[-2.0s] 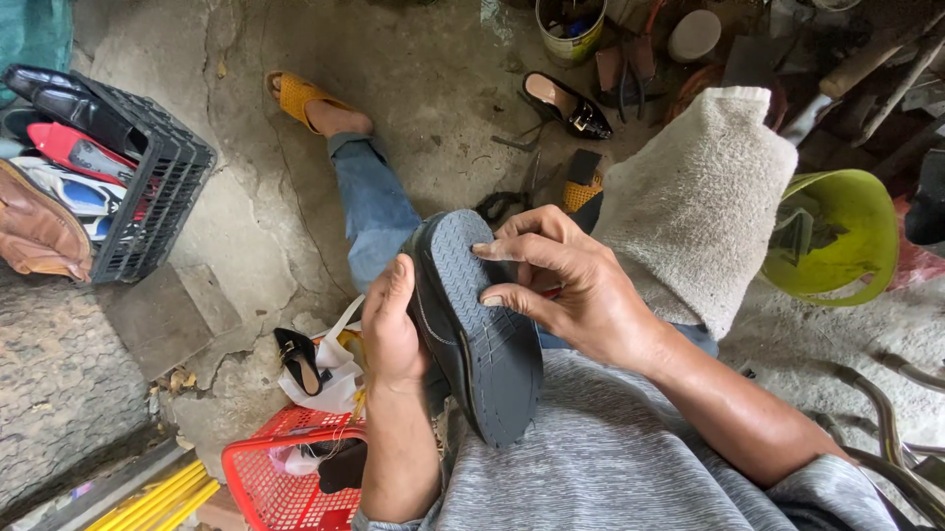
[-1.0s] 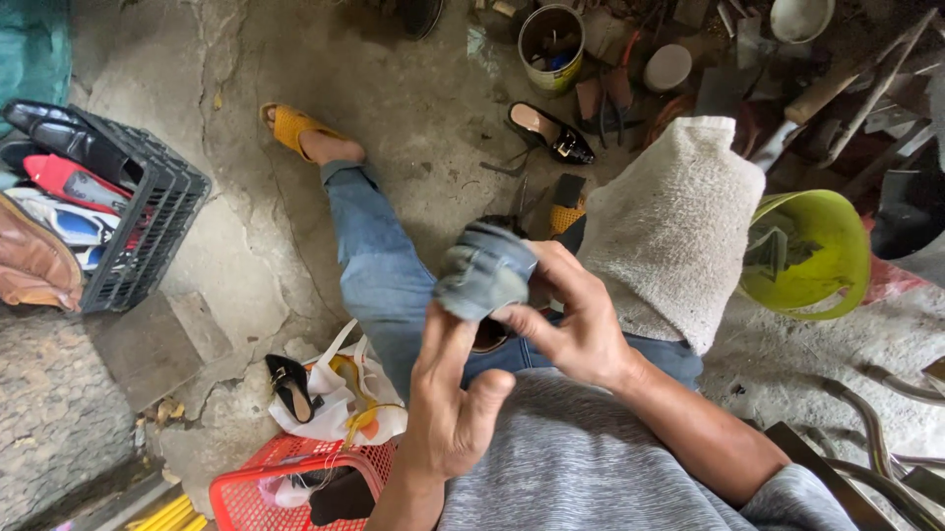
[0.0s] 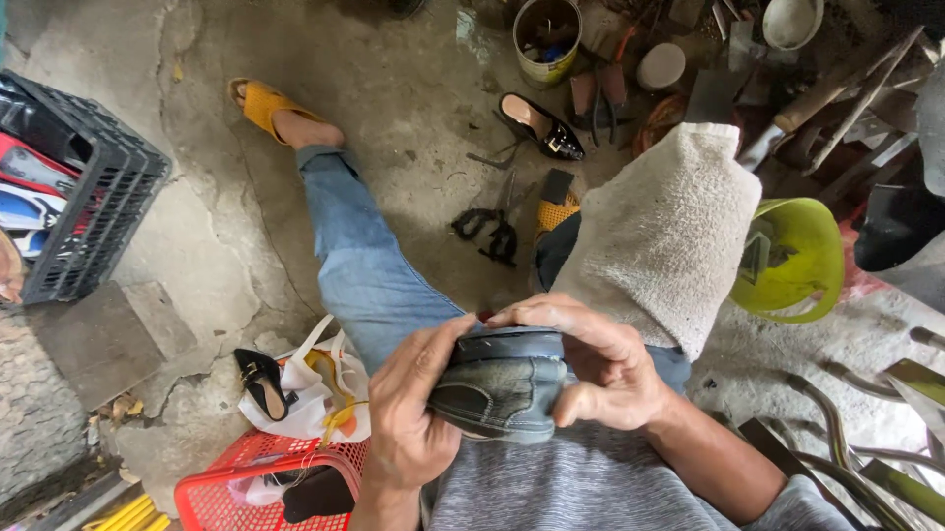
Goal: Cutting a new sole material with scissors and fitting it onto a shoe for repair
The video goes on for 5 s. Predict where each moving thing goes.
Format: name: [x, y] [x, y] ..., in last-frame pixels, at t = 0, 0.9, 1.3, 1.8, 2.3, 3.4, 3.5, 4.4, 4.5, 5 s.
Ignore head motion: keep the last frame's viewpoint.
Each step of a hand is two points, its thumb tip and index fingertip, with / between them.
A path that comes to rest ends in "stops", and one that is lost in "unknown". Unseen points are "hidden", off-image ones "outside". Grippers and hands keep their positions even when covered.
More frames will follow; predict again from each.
dark slip-on shoe: [499, 386] [469, 365] [469, 366] [500, 363] [483, 354] [487, 354] [488, 358] [430, 366] [433, 371] [452, 353]
gray rubber heel piece: [505, 330] [503, 350] [507, 353] [516, 321] [506, 310] [506, 308] [508, 311] [452, 314] [452, 311] [473, 272]
left hand: [459, 372]/[465, 320] [470, 393]/[468, 330] [475, 401]/[472, 337] [437, 366]/[487, 311] [457, 355]/[455, 304] [433, 362]/[465, 312] [436, 366]/[466, 315] [417, 341]/[432, 303] [420, 338]/[434, 304] [434, 318]/[446, 306]
right hand: [564, 420]/[520, 315] [564, 395]/[540, 367] [566, 397]/[545, 371] [568, 365]/[556, 319] [566, 349]/[557, 304] [553, 359]/[524, 296] [554, 366]/[526, 304] [507, 357]/[472, 328] [503, 357]/[471, 324] [500, 314]/[472, 253]

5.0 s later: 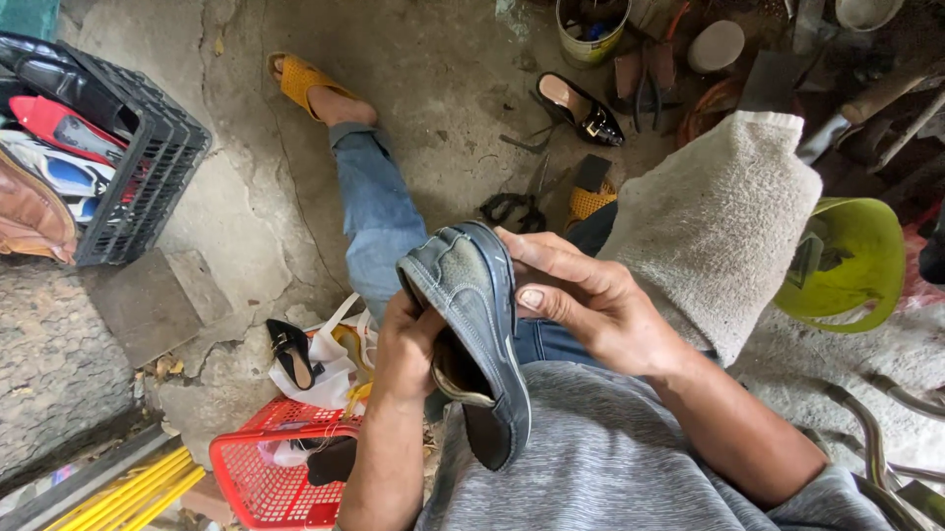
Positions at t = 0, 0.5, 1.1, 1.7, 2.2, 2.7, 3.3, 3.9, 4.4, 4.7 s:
dark slip-on shoe: [475, 339] [481, 342] [478, 348] [509, 374] [488, 366] [475, 348] [464, 356] [506, 280] [508, 234] [508, 237]
gray rubber heel piece: [502, 258] [512, 265] [512, 290] [521, 323] [514, 359] [513, 362] [496, 365] [545, 302] [541, 338] [539, 344]
left hand: [458, 302]/[472, 291] [465, 304]/[482, 300] [476, 327]/[482, 265] [472, 355]/[482, 305] [480, 387]/[479, 337] [471, 367]/[482, 337] [450, 385]/[422, 348] [461, 340]/[512, 286] [490, 370]/[483, 327] [491, 377]/[485, 321]
right hand: [527, 303]/[502, 238] [536, 318]/[520, 255] [547, 343]/[527, 291] [548, 427]/[527, 311] [565, 414]/[539, 379] [569, 412]/[544, 382] [575, 430]/[524, 392] [578, 366]/[567, 323] [546, 401]/[523, 400] [544, 407]/[520, 409]

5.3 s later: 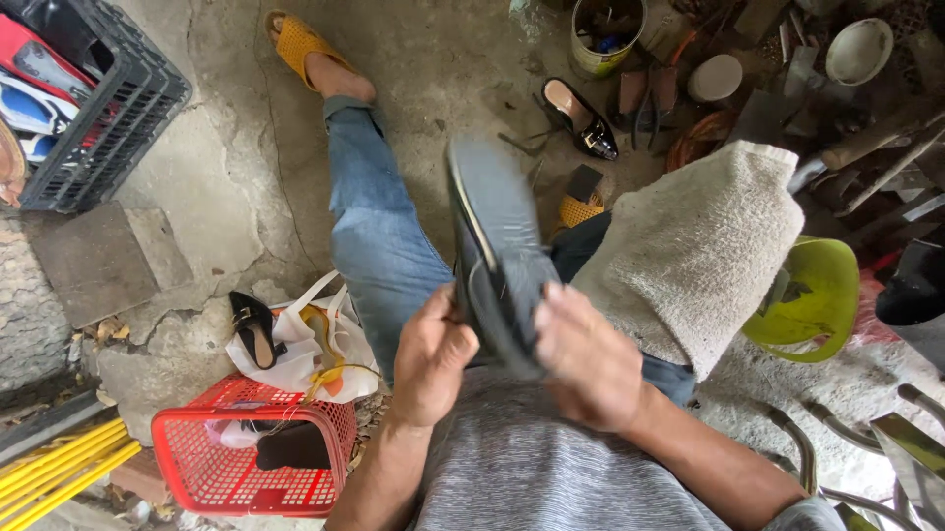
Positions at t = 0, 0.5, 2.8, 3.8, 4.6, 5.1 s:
dark slip-on shoe: [499, 258] [522, 329] [323, 371] [403, 350] [478, 315] [439, 334]
gray rubber heel piece: [532, 302] [565, 299] hidden [342, 355] [446, 257] [505, 252]
left hand: [474, 326]/[486, 284] [508, 345]/[495, 284] [214, 334]/[208, 330] [254, 376]/[293, 356] [458, 296]/[476, 286] [408, 292]/[457, 282]
right hand: [555, 371]/[526, 352] [583, 364]/[581, 298] outside/[479, 496] [381, 429]/[362, 399] [464, 322]/[458, 283] [546, 289]/[540, 259]

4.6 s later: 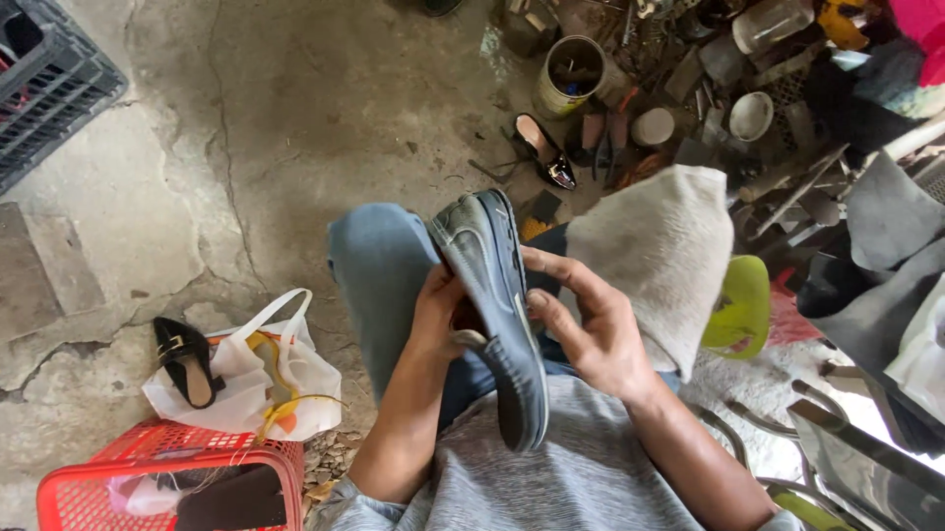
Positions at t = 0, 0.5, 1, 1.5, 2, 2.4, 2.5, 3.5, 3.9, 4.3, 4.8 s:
dark slip-on shoe: [495, 313] [457, 333] [431, 314] [448, 180] [463, 172] stops
gray rubber heel piece: [514, 236] [549, 240] [658, 258] [806, 236] [758, 207] [780, 295] [786, 304] [751, 176] [647, 226] [626, 248] [634, 268]
large scissors with black wrapped handles: [488, 224] [488, 224] [488, 224] [488, 224] [488, 224] [483, 235] [483, 234] [512, 254] [497, 289] [509, 326] [530, 336]
left hand: [474, 295]/[487, 287] [446, 282]/[493, 273] [405, 276]/[415, 262] [457, 149]/[447, 136] [474, 155]/[467, 134] [487, 258]/[466, 232] [487, 256]/[467, 233] [519, 269]/[510, 265] [518, 323]/[504, 314] [503, 367]/[491, 301] [519, 380]/[512, 313]
right hand: [532, 297]/[524, 262] [590, 272]/[580, 247] [697, 273]/[693, 254] [829, 249]/[842, 250] [776, 207]/[795, 218] [826, 287]/[821, 288] [834, 301]/[817, 299] [752, 190]/[775, 178] [635, 243]/[652, 231] [611, 263]/[625, 248] [614, 281]/[614, 266]

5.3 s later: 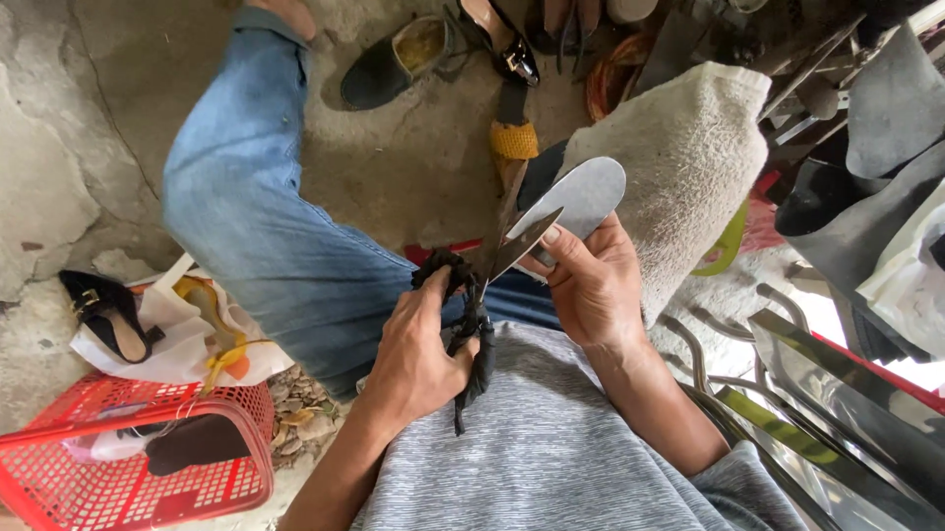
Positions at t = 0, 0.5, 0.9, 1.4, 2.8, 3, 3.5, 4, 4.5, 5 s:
gray rubber heel piece: [570, 209] [561, 211] [573, 213] [578, 218] [556, 246] [558, 245] [552, 252] [543, 258] stops
large scissors with black wrapped handles: [477, 288] [477, 289] [479, 290] [480, 292] [482, 295] [482, 297] [485, 292] [487, 287] [485, 289] [452, 275]
left hand: [472, 344]/[452, 262] [471, 345]/[456, 266] [470, 345]/[460, 276] [472, 344]/[465, 289] [469, 344]/[462, 287] [473, 345]/[467, 295] [478, 339]/[467, 281] [485, 336]/[470, 273] [479, 338]/[465, 278] [481, 314]/[467, 292]
right hand: [541, 224]/[564, 202] [532, 232]/[557, 208] [537, 230]/[562, 207] [538, 234]/[563, 214] [555, 226]/[560, 216] [560, 225]/[564, 214] [548, 232]/[551, 218] [544, 245]/[544, 235] [551, 247]/[549, 234] [542, 239]/[547, 228]

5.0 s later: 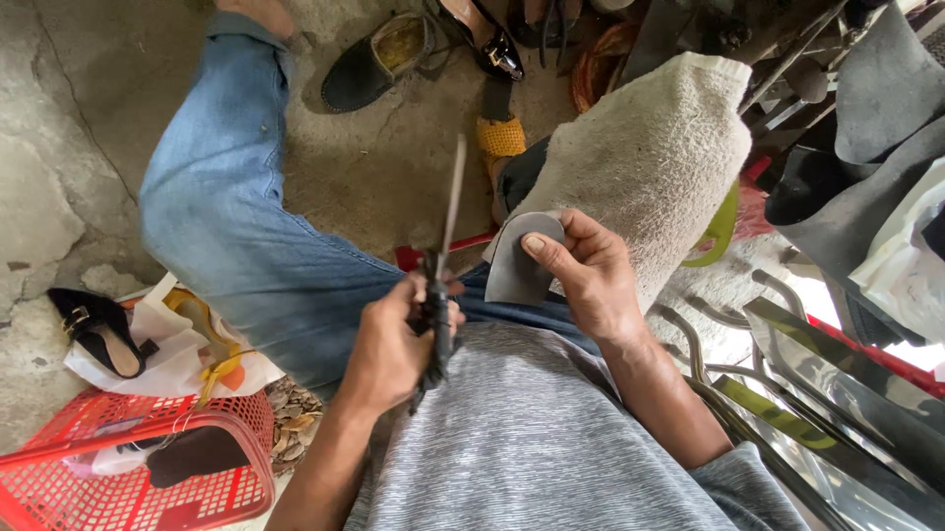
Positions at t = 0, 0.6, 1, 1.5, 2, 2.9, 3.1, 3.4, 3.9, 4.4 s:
gray rubber heel piece: [524, 258] [492, 253] [522, 235] [568, 216] [565, 222] [564, 231] [558, 236] [552, 245] [551, 242] [550, 255]
large scissors with black wrapped handles: [439, 280] [382, 249] [439, 265] [467, 292] [474, 296] [468, 307] [469, 305] [466, 308] [468, 305] [473, 296]
left hand: [470, 319]/[455, 297] [444, 271]/[423, 242] [495, 295]/[466, 273] [462, 347]/[449, 282] [467, 357]/[455, 286] [464, 356]/[448, 302] [465, 356]/[455, 301] [460, 357]/[448, 295] [458, 352]/[450, 301] [462, 352]/[456, 291]
right hand: [528, 240]/[532, 230] [510, 271]/[517, 203] [521, 240]/[525, 227] [546, 233]/[550, 200] [543, 244]/[538, 222] [536, 249]/[530, 242] [525, 258]/[521, 255] [518, 263]/[515, 279] [539, 249]/[538, 232] [533, 251]/[538, 250]

